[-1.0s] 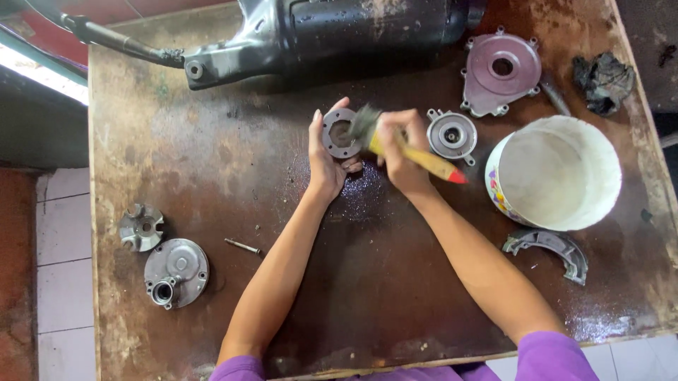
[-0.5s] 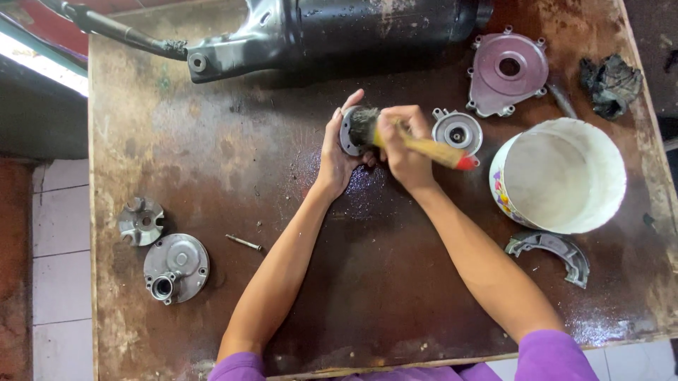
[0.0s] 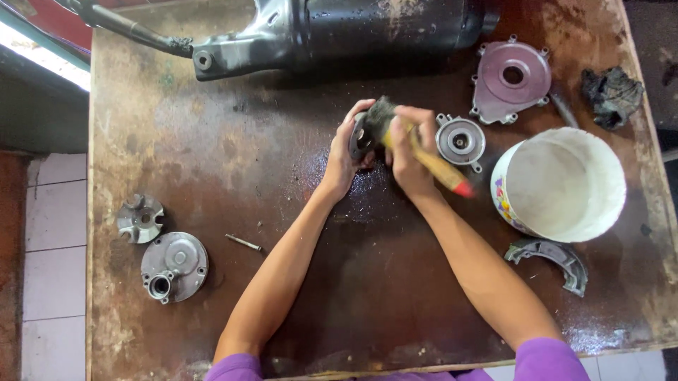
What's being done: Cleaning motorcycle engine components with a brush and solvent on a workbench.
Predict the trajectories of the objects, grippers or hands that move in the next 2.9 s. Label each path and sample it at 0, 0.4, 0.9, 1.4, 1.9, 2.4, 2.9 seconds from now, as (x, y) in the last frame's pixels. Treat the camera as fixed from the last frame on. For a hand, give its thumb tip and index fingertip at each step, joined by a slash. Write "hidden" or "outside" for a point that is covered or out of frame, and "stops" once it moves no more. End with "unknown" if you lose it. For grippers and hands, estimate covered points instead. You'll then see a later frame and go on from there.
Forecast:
round metal ring part with bolt holes: (362, 135) (361, 136) (357, 136) (354, 131) (349, 130) (350, 131) (361, 132)
yellow paintbrush with red tip: (418, 150) (416, 167) (415, 149) (423, 140) (421, 150) (420, 150) (416, 169)
left hand: (347, 120)/(369, 106) (341, 113)/(365, 94) (341, 113)/(364, 94) (329, 111)/(361, 96) (319, 113)/(355, 99) (316, 109)/(358, 101) (339, 113)/(353, 125)
right hand: (396, 125)/(398, 115) (378, 144)/(379, 140) (388, 125)/(387, 123) (395, 118)/(395, 123) (395, 124)/(395, 127) (397, 126)/(396, 129) (378, 152)/(384, 148)

